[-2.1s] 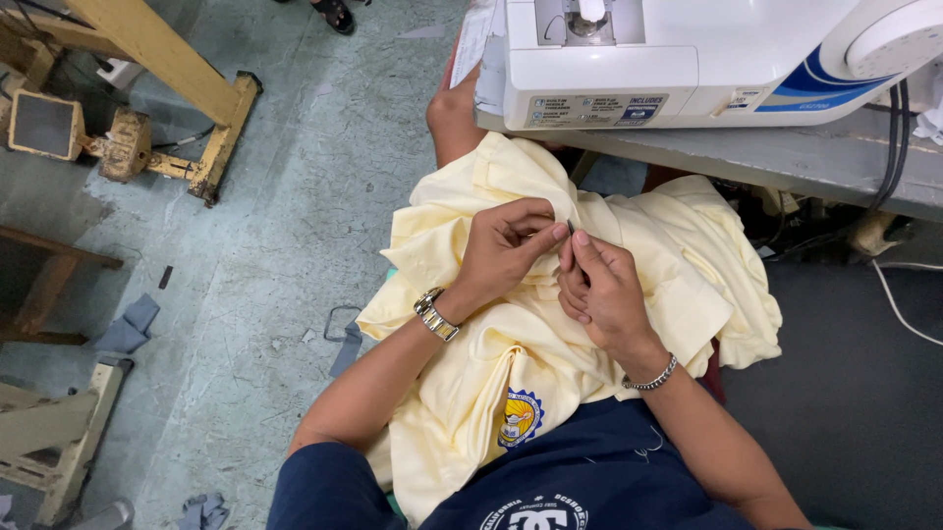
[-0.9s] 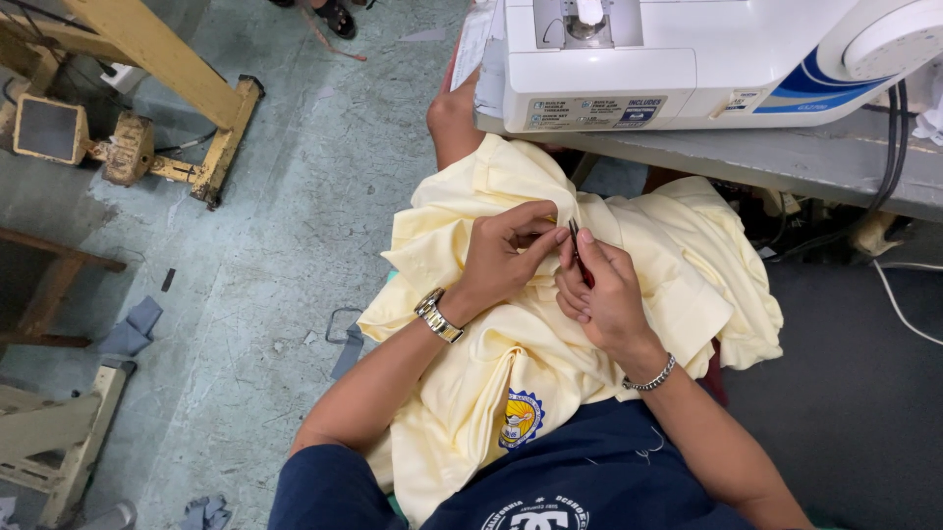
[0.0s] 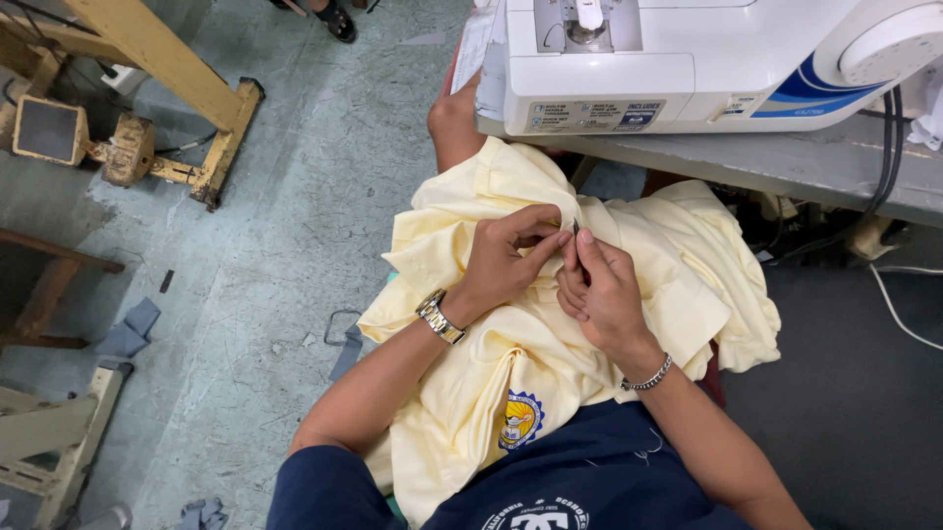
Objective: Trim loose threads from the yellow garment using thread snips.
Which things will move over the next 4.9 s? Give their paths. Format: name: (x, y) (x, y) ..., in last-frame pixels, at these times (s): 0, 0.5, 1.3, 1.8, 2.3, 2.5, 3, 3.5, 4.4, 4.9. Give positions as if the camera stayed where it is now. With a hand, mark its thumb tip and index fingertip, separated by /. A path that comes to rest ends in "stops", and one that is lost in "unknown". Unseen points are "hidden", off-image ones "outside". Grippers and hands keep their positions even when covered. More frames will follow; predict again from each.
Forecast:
red-handled thread snips: (582, 259) (582, 258) (593, 252) (652, 249) (624, 285) (626, 286) (621, 279) (677, 288) (626, 297) (631, 287)
left hand: (562, 233)/(562, 221) (559, 235)/(561, 216) (559, 236)/(564, 237) (478, 182)/(488, 175) (577, 264)/(576, 269) (574, 262)/(575, 274) (567, 255)/(567, 271) (556, 243)/(555, 258) (582, 275)/(586, 294) (585, 288)/(594, 268)
right hand: (590, 230)/(565, 264) (591, 229)/(564, 264) (573, 242)/(566, 247) (633, 240)/(609, 256) (589, 276)/(590, 271) (592, 278)/(590, 287) (588, 272)/(586, 283) (639, 282)/(624, 281) (589, 290)/(588, 311) (615, 277)/(601, 295)

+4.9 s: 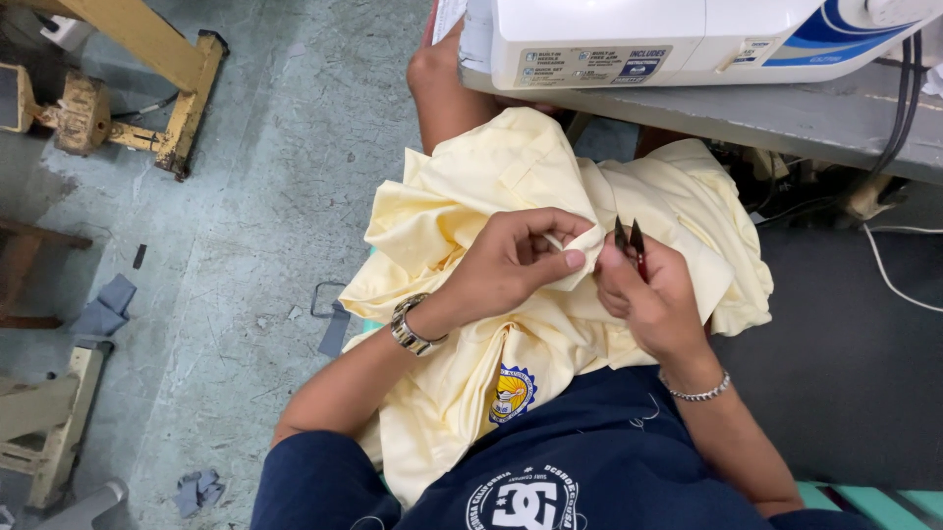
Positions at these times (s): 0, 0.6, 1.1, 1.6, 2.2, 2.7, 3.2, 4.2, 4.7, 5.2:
red-handled thread snips: (632, 255) (640, 286) (635, 287) (634, 288) (631, 293) (624, 300) (625, 303) (623, 301) (650, 284) (633, 276)
left hand: (584, 258)/(594, 235) (584, 278)/(602, 259) (582, 282)/(600, 261) (582, 281)/(601, 262) (581, 287)/(597, 278) (578, 299)/(586, 297) (576, 303)/(586, 302) (578, 309)/(584, 300) (577, 280)/(582, 270) (576, 276)/(581, 262)
right hand: (615, 244)/(599, 263) (620, 290)/(623, 281) (614, 292)/(624, 279) (615, 293)/(626, 282) (610, 296)/(628, 298) (602, 305)/(642, 320) (602, 304)/(629, 321) (605, 296)/(611, 317) (629, 283)/(625, 298) (609, 269)/(609, 276)

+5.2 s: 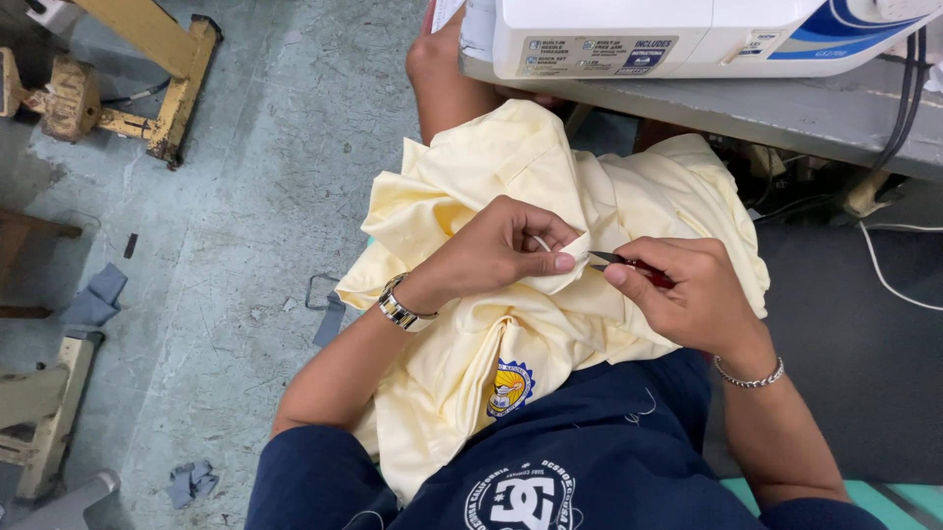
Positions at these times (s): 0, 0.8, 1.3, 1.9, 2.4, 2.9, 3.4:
red-handled thread snips: (634, 269) (625, 278) (617, 284) (613, 286) (613, 285) (644, 269) (616, 260)
left hand: (577, 269)/(581, 255) (575, 281)/(583, 261) (569, 287)/(581, 268) (564, 288)/(578, 275) (565, 288)/(578, 277) (572, 262)/(573, 255) (568, 256)/(572, 250)
right hand: (609, 262)/(610, 269) (599, 277)/(610, 279) (598, 283)/(604, 299) (591, 283)/(590, 297) (591, 280)/(593, 298) (610, 268)/(620, 270) (591, 252)/(601, 259)

